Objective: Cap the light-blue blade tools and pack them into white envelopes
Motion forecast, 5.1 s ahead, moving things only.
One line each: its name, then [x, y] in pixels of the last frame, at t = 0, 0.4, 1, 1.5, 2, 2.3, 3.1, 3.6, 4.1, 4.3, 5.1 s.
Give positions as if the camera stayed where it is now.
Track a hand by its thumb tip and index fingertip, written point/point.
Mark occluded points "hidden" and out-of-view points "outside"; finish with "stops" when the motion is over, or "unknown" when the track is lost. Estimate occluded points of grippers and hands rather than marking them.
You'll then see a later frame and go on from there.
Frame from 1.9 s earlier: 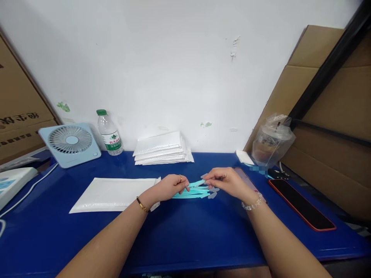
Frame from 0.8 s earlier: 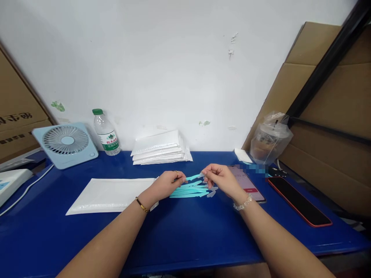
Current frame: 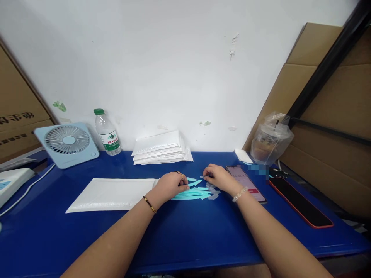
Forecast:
light-blue blade tool: [189, 185] [190, 186] [187, 178] [181, 172] [180, 172] [180, 172] [184, 175] [186, 176] [187, 176] [187, 176] hidden
light-blue blade tool: hidden hidden hidden hidden hidden hidden hidden [187, 190] [191, 190] [191, 188] [187, 178]
clear plastic cap: [202, 178] [202, 173] hidden hidden [186, 185] [187, 185] [196, 169] hidden hidden hidden hidden
clear plastic cap: hidden hidden hidden hidden hidden hidden hidden hidden [215, 179] [214, 170] [201, 175]
left hand: [188, 187]/[187, 187] [186, 185]/[185, 187] [184, 177]/[181, 180] [179, 173]/[177, 176] [178, 172]/[175, 175] [178, 173]/[175, 176] [181, 175]/[179, 177] [183, 176]/[181, 179] [189, 192]/[188, 191] [187, 187]/[185, 189] [184, 179]/[182, 180]
right hand: [205, 177]/[204, 177] [205, 174]/[205, 174] [208, 171]/[205, 172] [187, 183]/[184, 184] [192, 184]/[186, 184] [190, 185]/[187, 186] [199, 166]/[197, 166] [204, 169]/[203, 167] [217, 180]/[218, 181] [216, 172]/[216, 173] [201, 171]/[201, 175]

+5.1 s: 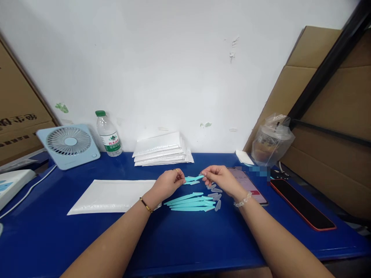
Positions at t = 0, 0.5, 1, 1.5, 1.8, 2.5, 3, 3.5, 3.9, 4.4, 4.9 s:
light-blue blade tool: hidden [185, 198] [189, 195] [188, 181] [188, 178] [181, 178] hidden hidden hidden hidden hidden
light-blue blade tool: hidden hidden hidden hidden hidden [194, 198] [190, 185] [191, 188] [190, 179] hidden hidden
light-blue blade tool: hidden hidden hidden hidden hidden hidden hidden hidden [187, 199] [187, 199] [190, 183]
clear plastic cap: hidden hidden [207, 183] [207, 172] [203, 174] hidden hidden hidden hidden hidden hidden
clear plastic cap: hidden hidden hidden hidden hidden hidden hidden hidden hidden [218, 193] [210, 174]
left hand: [185, 180]/[184, 181] [185, 179]/[183, 180] [188, 194]/[186, 190] [185, 182]/[183, 184] [187, 180]/[184, 182] [193, 200]/[191, 197] [187, 186]/[184, 188] [188, 187]/[185, 188] [187, 181]/[183, 182] [187, 191]/[186, 186] [185, 185]/[183, 186]
right hand: [203, 172]/[202, 176] [203, 172]/[202, 175] [212, 183]/[212, 183] [210, 168]/[210, 172] [205, 170]/[206, 175] [210, 185]/[212, 185] [213, 183]/[211, 183] [206, 184]/[205, 184] [209, 177]/[206, 177] [221, 194]/[218, 192] [213, 176]/[210, 176]

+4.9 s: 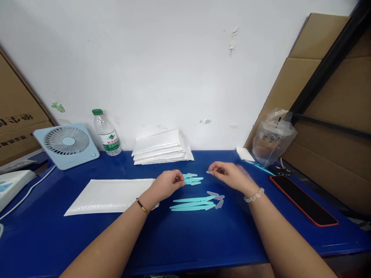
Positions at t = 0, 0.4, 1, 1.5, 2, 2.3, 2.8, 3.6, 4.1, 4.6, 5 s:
light-blue blade tool: [193, 200] [193, 200] [193, 200] [194, 199] [194, 194] [193, 190] [190, 189] hidden hidden hidden hidden
light-blue blade tool: hidden hidden hidden hidden [192, 204] [192, 204] [192, 204] [194, 197] [194, 197] [197, 196] [197, 196]
clear plastic cap: [209, 172] [205, 172] [199, 177] hidden hidden hidden hidden hidden hidden hidden hidden
clear plastic cap: hidden hidden hidden [208, 191] [211, 184] [211, 188] hidden hidden hidden hidden hidden
clear plastic cap: hidden hidden hidden hidden [219, 197] [219, 197] [219, 197] [210, 196] [209, 195] hidden hidden
clear plastic cap: [220, 205] [220, 205] [220, 205] [220, 205] [220, 205] [220, 205] [220, 205] [220, 205] [220, 205] [217, 203] [209, 203]
left hand: [185, 183]/[182, 184] [184, 181]/[181, 181] [186, 183]/[183, 183] [190, 197]/[189, 192] [187, 193]/[186, 196] [186, 190]/[185, 194] [185, 188]/[186, 188] [189, 196]/[187, 199] [190, 199]/[189, 198] [191, 204]/[191, 207] [193, 201]/[191, 206]
right hand: [213, 173]/[210, 173] [207, 173]/[206, 171] [201, 180]/[200, 178] [213, 191]/[213, 191] [215, 186]/[215, 186] [216, 189]/[216, 190] [214, 192]/[213, 189] [212, 198]/[213, 197] [213, 196]/[212, 196] [220, 207]/[221, 203] [211, 206]/[214, 206]

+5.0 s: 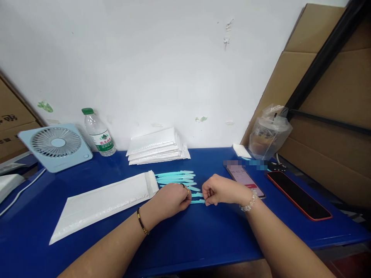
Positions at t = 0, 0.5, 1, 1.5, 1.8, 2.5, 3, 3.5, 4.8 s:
white padded envelope: [103, 203] [103, 203] [103, 203] [103, 203] [103, 203] [139, 199] [158, 192] [155, 178] [158, 166]
bunch of light-blue blade tools: [177, 179] [185, 185] [194, 188] [205, 174] [216, 164] [212, 165] [201, 164] [185, 144] hidden
left hand: [189, 201]/[188, 205] [182, 200]/[182, 181] [185, 194]/[187, 190] [189, 216]/[194, 177] [128, 214]/[139, 168] [159, 207]/[166, 179] [169, 199]/[177, 168] [170, 184]/[161, 144] [148, 166]/[154, 157]
right hand: [208, 205]/[210, 204] [198, 198]/[190, 172] [200, 193]/[197, 189] [189, 171]/[187, 179] [209, 153]/[208, 154] [209, 152]/[204, 163] [197, 153]/[193, 164] [167, 146]/[167, 152] [159, 140]/[158, 129]

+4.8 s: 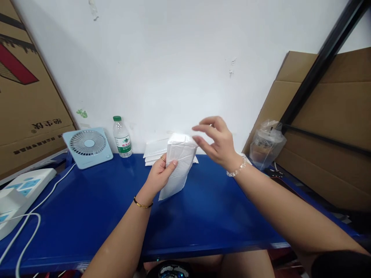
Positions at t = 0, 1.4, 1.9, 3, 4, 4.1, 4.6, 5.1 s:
white padded envelope: [177, 165] [217, 157] stops
white padded envelope: [158, 148] [165, 145] [158, 166] [145, 139] [166, 160] [166, 159] [131, 142] [134, 188]
bunch of light-blue blade tools: hidden hidden hidden [206, 166] [209, 187] stops
light-blue blade tool: hidden hidden hidden hidden hidden hidden [198, 166] [197, 179]
left hand: [177, 162]/[179, 156] [163, 157]/[166, 159] [150, 155]/[154, 155] [165, 135]/[158, 127] [159, 154]/[163, 148] [162, 154]/[167, 147] [151, 145]/[151, 137] [184, 191]/[175, 163]
right hand: [191, 142]/[189, 135] [179, 142]/[182, 142] [191, 182]/[184, 184] [206, 162]/[207, 169] [204, 168]/[203, 168] [198, 175]/[197, 172] [210, 173]/[210, 173] [210, 178]/[208, 178]

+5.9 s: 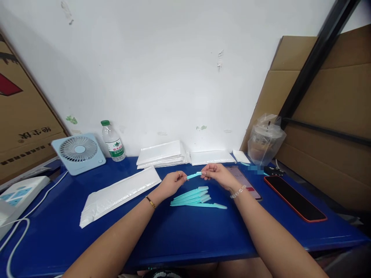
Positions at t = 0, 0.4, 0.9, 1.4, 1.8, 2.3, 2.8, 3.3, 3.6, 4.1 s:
light-blue blade tool: [190, 177] [186, 181] [189, 186] [189, 186] [189, 185] hidden hidden hidden hidden hidden
light-blue blade tool: hidden hidden hidden [190, 189] [186, 187] [187, 183] [187, 183] hidden hidden hidden
clear plastic cap: hidden hidden hidden [204, 187] [207, 180] [202, 180] [204, 181] hidden hidden hidden
left hand: [187, 178]/[187, 181] [181, 181]/[183, 181] [186, 185]/[188, 184] [189, 191]/[187, 192] [183, 186]/[182, 187] [183, 184]/[185, 184] [186, 189]/[187, 181] [189, 189]/[189, 186] [188, 187]/[189, 184] [185, 186]/[185, 183]
right hand: [204, 172]/[203, 173] [204, 177]/[205, 177] [205, 188]/[205, 186] [206, 188]/[206, 188] [210, 181]/[211, 182] [203, 191]/[205, 190] [206, 183]/[208, 183] [201, 194]/[205, 194] [203, 187]/[205, 186] [204, 186]/[206, 185]

